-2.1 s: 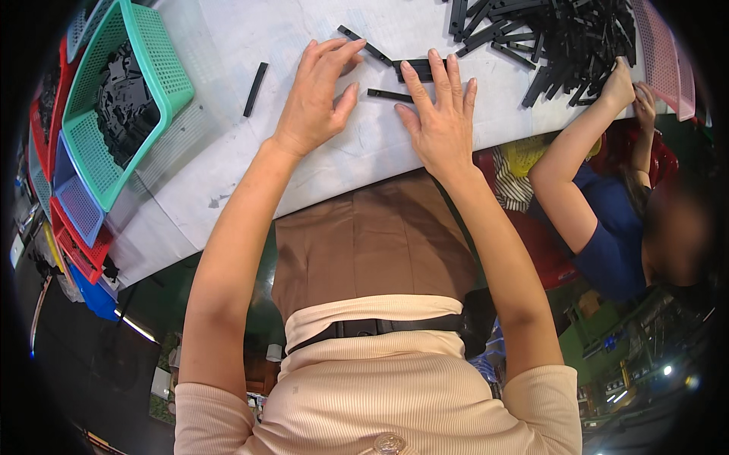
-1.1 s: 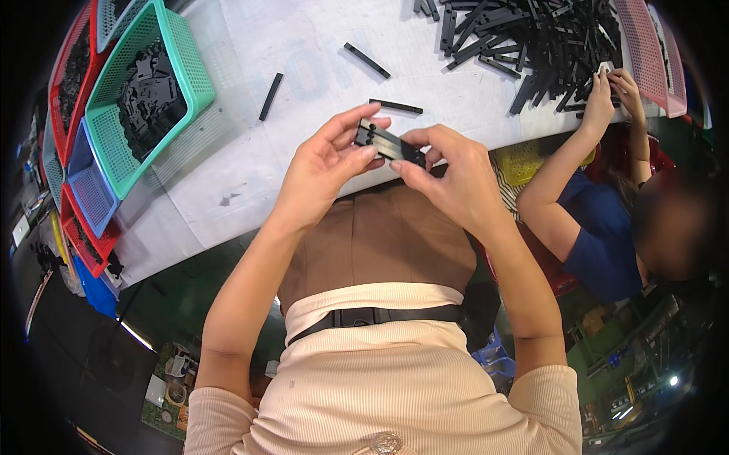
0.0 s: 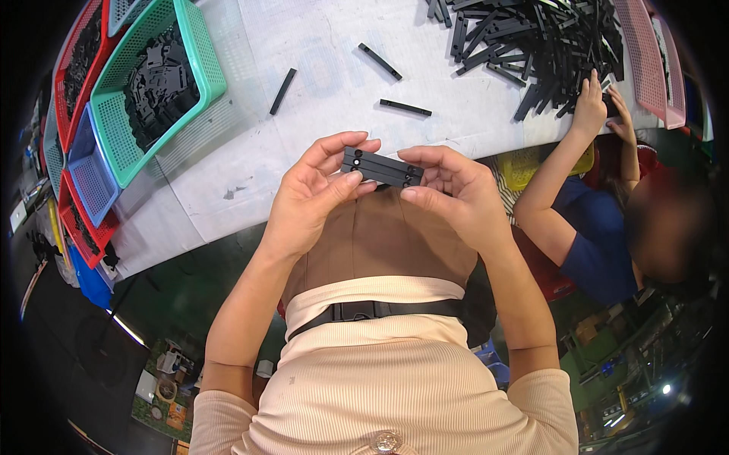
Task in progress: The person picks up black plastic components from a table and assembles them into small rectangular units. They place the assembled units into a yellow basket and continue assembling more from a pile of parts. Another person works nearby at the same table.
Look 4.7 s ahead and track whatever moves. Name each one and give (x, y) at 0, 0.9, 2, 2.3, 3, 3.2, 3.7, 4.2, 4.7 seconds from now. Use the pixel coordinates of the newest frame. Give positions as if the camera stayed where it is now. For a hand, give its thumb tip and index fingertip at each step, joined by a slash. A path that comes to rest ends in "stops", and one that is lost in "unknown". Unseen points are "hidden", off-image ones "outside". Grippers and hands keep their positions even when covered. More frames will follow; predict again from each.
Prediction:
bundle of black plastic strips: (382, 167) (386, 154) (389, 154) (398, 132) hidden hidden hidden hidden hidden
black plastic strip: hidden hidden hidden hidden (405, 96) (406, 89) (378, 98) (367, 106) (365, 107)
black plastic strip: hidden hidden hidden hidden (431, 91) (433, 91) (435, 88) (450, 75) (430, 76)
black plastic strip: hidden hidden hidden hidden (444, 81) (447, 82) (425, 79) stops
left hand: (358, 174)/(360, 134) (348, 142)/(364, 134) (353, 141)/(367, 137) (370, 123)/(379, 116) (392, 92)/(388, 71) (408, 98)/(397, 81) (377, 96)/(379, 93) (375, 112)/(378, 105) (370, 114)/(374, 108)
right hand: (403, 197)/(400, 158) (408, 175)/(404, 138) (414, 169)/(407, 137) (415, 148)/(416, 120) (451, 114)/(454, 95) (448, 108)/(456, 90) (447, 106)/(452, 94) (467, 92)/(473, 83) (456, 81)/(459, 77)

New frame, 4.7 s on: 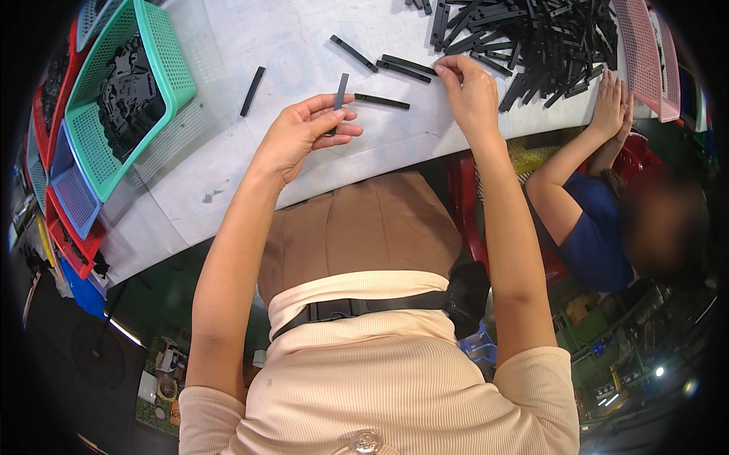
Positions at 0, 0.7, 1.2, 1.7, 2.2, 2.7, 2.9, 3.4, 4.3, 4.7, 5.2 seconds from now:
black plastic strip: (339, 102) (340, 96) (342, 98) (339, 100) (368, 91) (404, 69) hidden hidden hidden hidden hidden
left hand: (344, 109)/(350, 102) (346, 103)/(350, 96) (342, 104)/(345, 97) (340, 107)/(347, 100) (359, 97)/(366, 91) (354, 58)/(357, 45) (338, 49)/(344, 33) (351, 67)/(359, 43) (380, 78)/(388, 61) (381, 87)/(387, 66) (376, 92)/(382, 73)
right hand: (437, 70)/(440, 65) (420, 65)/(421, 61) (415, 63)/(415, 55) (415, 58)/(414, 56) (392, 91)/(385, 73) (430, 60)/(432, 52) (428, 71)/(428, 62) (415, 87)/(420, 63) (424, 96)/(430, 78) (427, 99)/(430, 77) (420, 105)/(421, 77)

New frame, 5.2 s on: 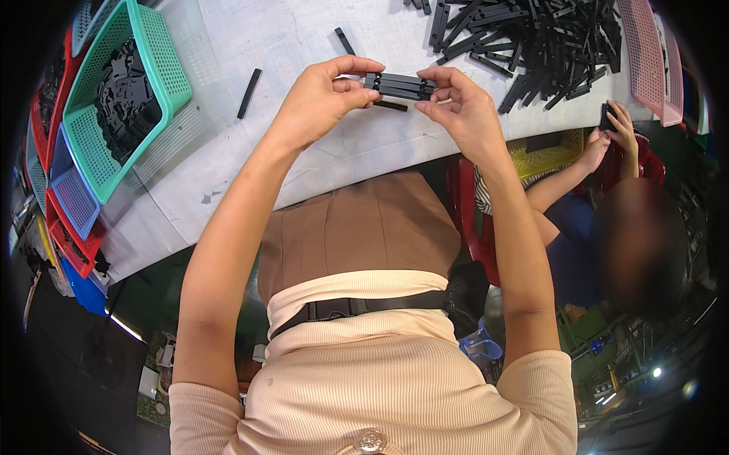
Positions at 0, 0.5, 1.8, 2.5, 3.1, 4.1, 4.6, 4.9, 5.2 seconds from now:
bundle of black plastic strips: (400, 85) (391, 84) (309, 7) stops
black plastic strip: (346, 45) (346, 45) (346, 45) (346, 45) (346, 45) (346, 45) (389, 83) (383, 90) (378, 90)
dark red plastic chair: hidden hidden hidden (384, 333) (407, 266) (285, 264) stops
left hand: (373, 94)/(379, 74) (366, 97)/(374, 70) (295, 75)/(295, 42) (298, 191)/(317, 176) (346, 152)/(359, 137) (341, 114)/(358, 107) (337, 100)/(341, 74) (361, 101)/(368, 73) (357, 104)/(359, 81)
right hand: (418, 107)/(419, 79) (414, 100)/(413, 72) (476, 186)/(477, 180) (369, 247)/(391, 230) (379, 254)/(397, 232) (386, 55)/(394, 41) (400, 97)/(405, 69) (403, 110)/(409, 86) (402, 109)/(410, 87)

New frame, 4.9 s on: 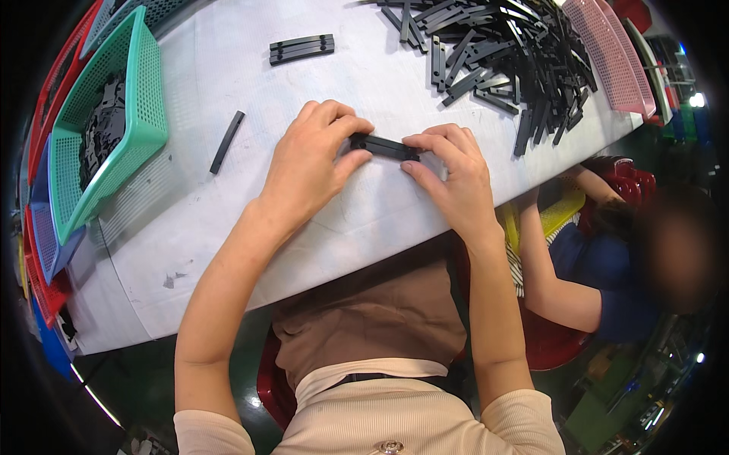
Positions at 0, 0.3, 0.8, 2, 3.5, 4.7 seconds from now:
black plastic strip: (385, 143) (379, 144) (381, 145) (377, 150) (309, 68) (307, 68)
black plastic strip: (384, 151) (379, 153) (381, 154) (377, 158) (310, 74) (308, 73)
left hand: (359, 162)/(365, 125) (355, 163)/(356, 133) (349, 162)/(352, 138) (346, 166)/(347, 143) (249, 122)/(253, 94) (245, 145)/(258, 106)
right hand: (409, 171)/(413, 137) (407, 170)/(415, 139) (410, 168)/(418, 147) (409, 171)/(415, 148) (329, 83)/(316, 33) (324, 86)/(314, 34)

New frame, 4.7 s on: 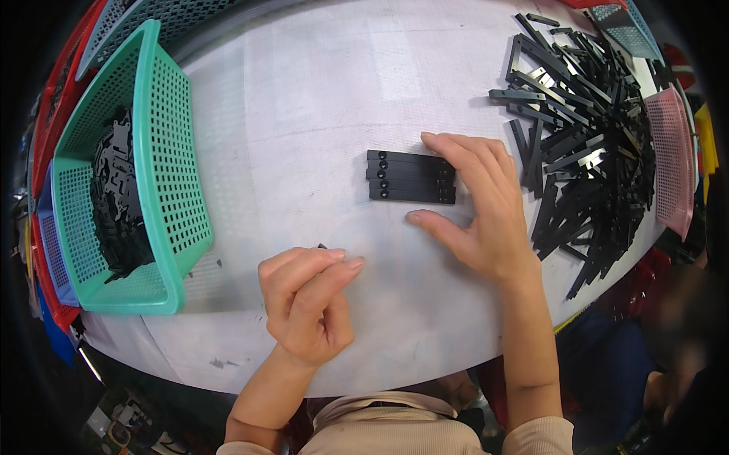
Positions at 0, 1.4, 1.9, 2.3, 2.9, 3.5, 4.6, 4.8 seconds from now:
bundle of black plastic strips: (410, 177) (370, 157) (412, 159) (359, 174) hidden (707, 214) (228, 372) (228, 372)
black plastic strip: (304, 278) (304, 278) (304, 278) (304, 278) (304, 278) (304, 278) (293, 277) (280, 349)
left hand: (325, 279)/(356, 261) (336, 246)/(374, 237) (247, 210)/(248, 183) (250, 203)/(256, 173) (277, 198)/(285, 173) (273, 193)/(285, 174) (298, 238)/(288, 221) (295, 292)/(273, 262)
right hand: (424, 211)/(432, 144) (382, 183)/(393, 165) (403, 187)/(420, 164) (376, 199)/(385, 176) (695, 264)/(680, 225) (675, 175)/(679, 160) (424, 365)/(414, 370) (438, 355)/(429, 357)

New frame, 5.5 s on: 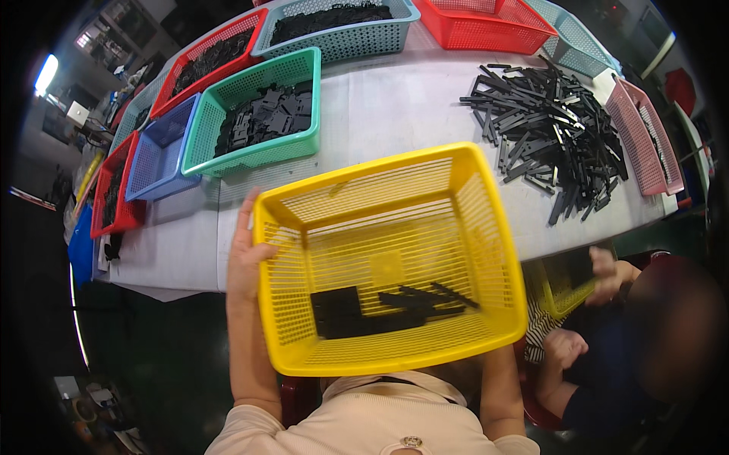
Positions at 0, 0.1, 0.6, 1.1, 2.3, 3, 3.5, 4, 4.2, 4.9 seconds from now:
yellow plastic basket: (387, 262) (365, 262) (316, 220) (316, 220) (311, 234) (307, 237) (316, 236) (323, 226) stops
black plastic strip: hidden hidden (367, 225) (367, 225) (367, 225) (373, 221) (473, 163) (495, 220) (493, 221) (488, 197)
left hand: (276, 249)/(261, 189) (257, 247)/(242, 194) (202, 225)/(189, 198) (212, 263)/(209, 242) (228, 261)/(231, 232) (227, 261)/(232, 234) (225, 262)/(229, 234) (215, 262)/(215, 234) (211, 262)/(211, 235) (207, 252)/(199, 223)
right hand: (467, 265)/(460, 250) (471, 259)/(466, 242) (461, 213)/(457, 198) (369, 142)/(360, 128) (375, 251)/(383, 243) (394, 227)/(398, 215) (482, 196)/(491, 189) (500, 241)/(514, 228) (500, 241)/(510, 233) (497, 216)/(502, 215)

